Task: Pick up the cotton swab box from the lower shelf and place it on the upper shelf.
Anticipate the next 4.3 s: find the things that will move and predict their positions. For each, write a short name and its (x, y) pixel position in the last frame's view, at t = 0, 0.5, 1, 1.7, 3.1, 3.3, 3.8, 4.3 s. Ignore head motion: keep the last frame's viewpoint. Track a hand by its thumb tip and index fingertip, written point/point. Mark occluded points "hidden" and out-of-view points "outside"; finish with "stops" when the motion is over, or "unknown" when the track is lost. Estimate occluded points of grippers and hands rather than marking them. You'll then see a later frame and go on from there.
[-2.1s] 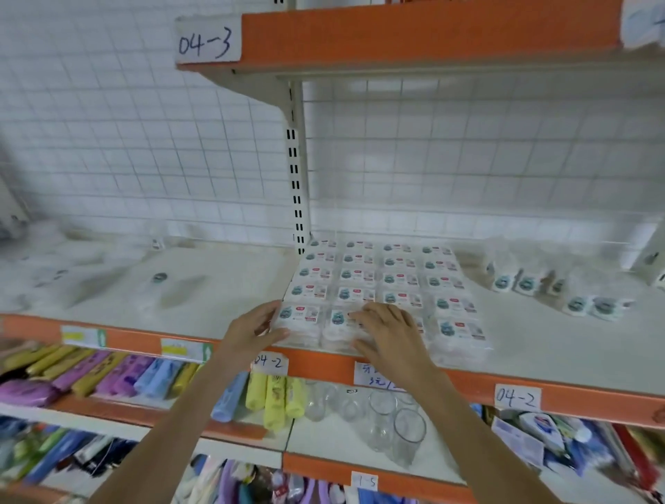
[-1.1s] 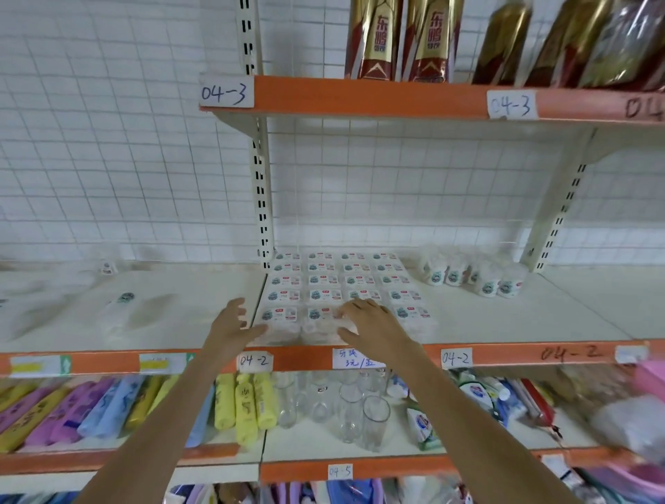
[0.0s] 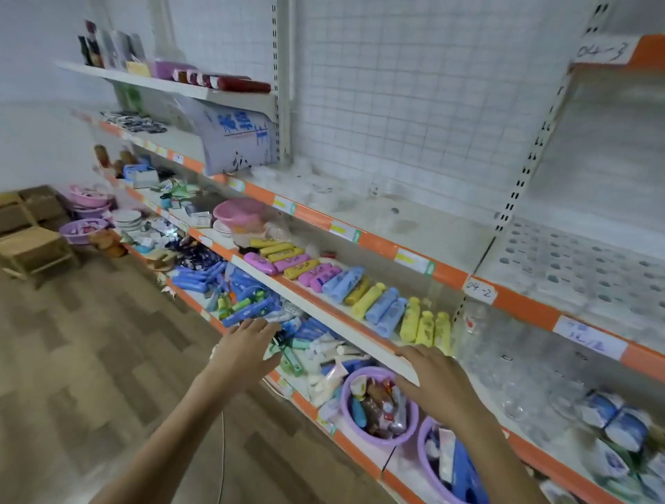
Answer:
clear cotton swab box: hidden hidden (301, 177) (301, 177) (310, 181) (309, 180) (316, 159) (355, 201)
clear cotton swab box: hidden hidden hidden (312, 177) (326, 179) (326, 180) (348, 175) (364, 237)
left hand: (285, 345)/(285, 314) (198, 263)/(202, 247) (238, 211)/(242, 199) (290, 174)/(294, 167) (299, 183)/(307, 173) (298, 183)/(308, 171) (306, 165)/(314, 148) (338, 203)/(358, 187)
right hand: (392, 367)/(391, 341) (288, 270)/(293, 255) (302, 208)/(305, 199) (315, 180)/(310, 173) (320, 186)/(334, 174) (321, 187)/(334, 175) (342, 184)/(357, 166) (347, 249)/(377, 232)

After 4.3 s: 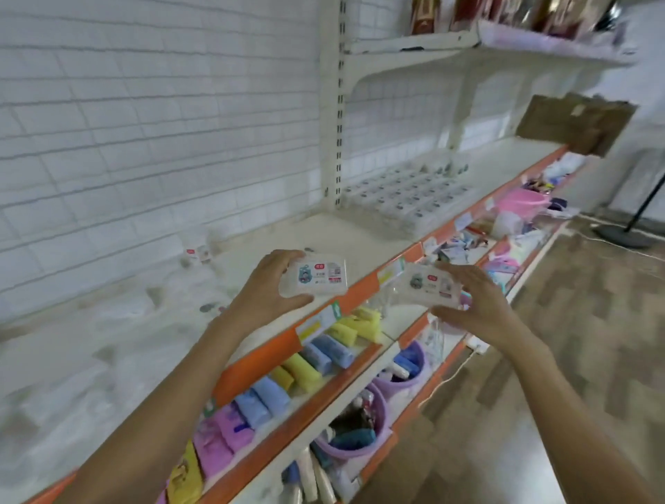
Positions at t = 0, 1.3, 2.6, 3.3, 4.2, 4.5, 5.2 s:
clear cotton swab box: (315, 275) (480, 189) (359, 179) (358, 178) (408, 169) (408, 169) hidden
clear cotton swab box: (430, 286) (545, 199) (375, 173) (374, 171) (422, 163) (422, 163) hidden
left hand: (314, 299)/(304, 255) (483, 201)/(474, 176) (360, 183)/(347, 177) (357, 182)/(345, 178) (462, 216)/(448, 222) (507, 270)/(491, 280) outside
right hand: (434, 315)/(437, 268) (545, 214)/(543, 189) (381, 179)/(369, 168) (378, 177)/(370, 171) (483, 195)/(471, 187) (507, 237)/(491, 231) (486, 338)/(459, 333)

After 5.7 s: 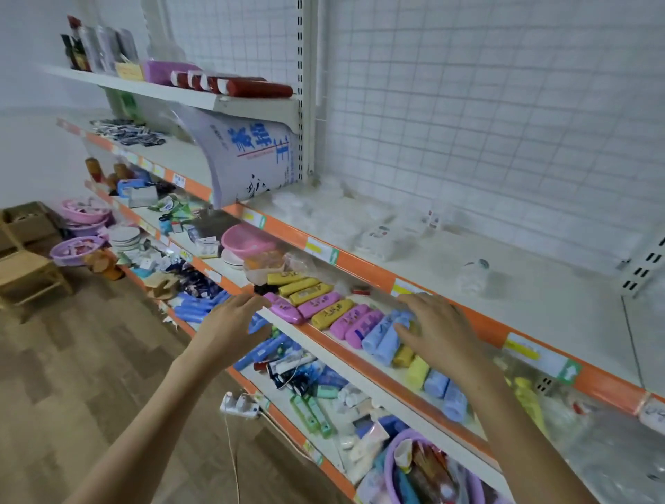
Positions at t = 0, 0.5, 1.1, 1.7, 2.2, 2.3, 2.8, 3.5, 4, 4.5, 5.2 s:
clear cotton swab box: hidden (379, 199) (379, 212) (370, 205) (362, 207) (362, 208) (371, 197) (521, 317) outside outside outside
clear cotton swab box: hidden (405, 206) (408, 222) (399, 211) (406, 218) (407, 220) (419, 206) (648, 475) outside outside outside
left hand: (271, 320)/(271, 297) (332, 198)/(334, 186) (370, 216)/(381, 206) (368, 193)/(367, 198) (354, 208)/(363, 201) (350, 214)/(362, 202) (356, 203)/(371, 185) (487, 320)/(518, 288) outside outside outside
right hand: (395, 317)/(394, 291) (414, 204)/(418, 191) (407, 233)/(409, 217) (397, 214)/(407, 213) (398, 224)/(420, 218) (397, 232)/(421, 220) (412, 220)/(436, 202) outside unknown

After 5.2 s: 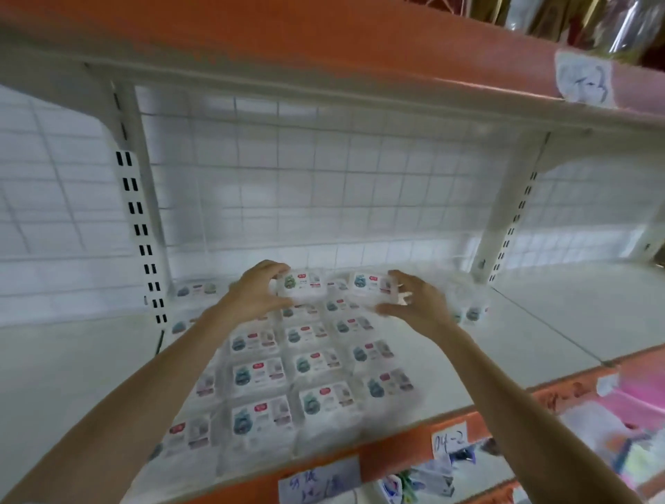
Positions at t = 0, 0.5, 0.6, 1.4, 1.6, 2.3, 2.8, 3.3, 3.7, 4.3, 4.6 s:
clear cotton swab box: (372, 285) (333, 277) stops
left hand: (296, 301)/(289, 266) (285, 293)/(276, 270) (285, 292)/(275, 269) (284, 292)/(275, 269) (287, 294)/(276, 254) outside/(267, 499) unknown
right hand: (376, 307)/(389, 271) (341, 293)/(342, 263) (337, 290)/(338, 262) (333, 286)/(340, 269) (341, 288)/(347, 264) (449, 429)/(430, 400) outside unknown

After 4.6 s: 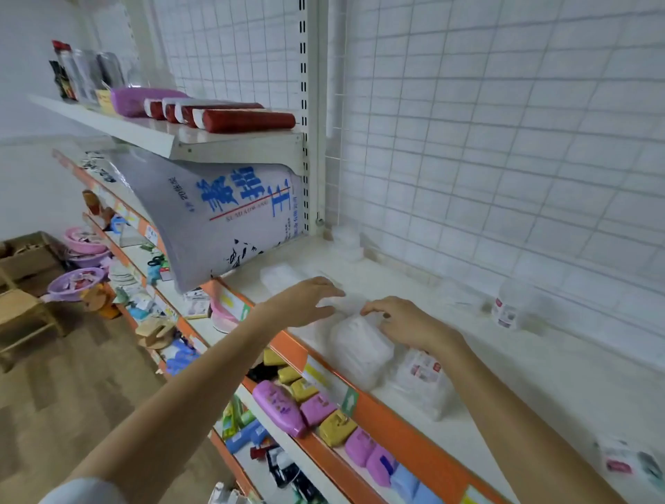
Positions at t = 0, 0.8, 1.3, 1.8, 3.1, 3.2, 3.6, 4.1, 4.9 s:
clear cotton swab box: (338, 304) (351, 289) (352, 285) (354, 281) outside outside hidden hidden outside
left hand: (334, 308)/(342, 291) (343, 294)/(356, 279) (351, 264)/(352, 275) (345, 301)/(359, 269) outside/(624, 479) outside unknown
right hand: (386, 321)/(360, 313) (385, 312)/(389, 298) (399, 282)/(394, 288) (389, 315)/(407, 302) unknown

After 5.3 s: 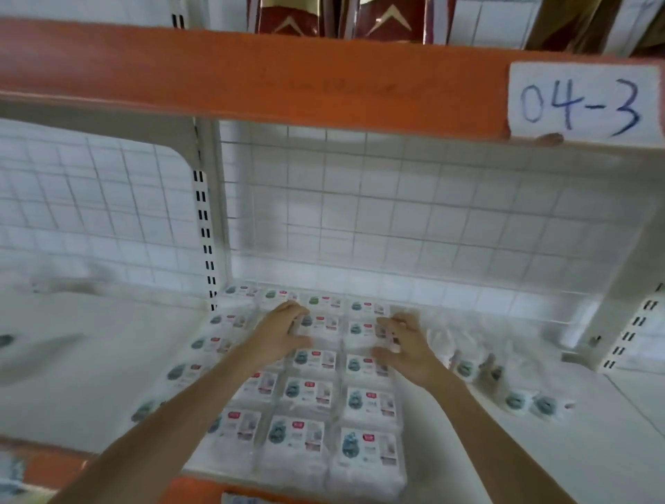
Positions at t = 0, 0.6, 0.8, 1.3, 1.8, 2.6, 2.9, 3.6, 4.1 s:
left hand: (313, 338)/(309, 309) (314, 337)/(311, 310) (317, 337)/(311, 302) (237, 399)/(240, 366) outside outside outside outside outside
right hand: (364, 352)/(373, 323) (371, 347)/(380, 319) (368, 345)/(381, 312) (394, 445)/(394, 403) outside outside outside outside outside

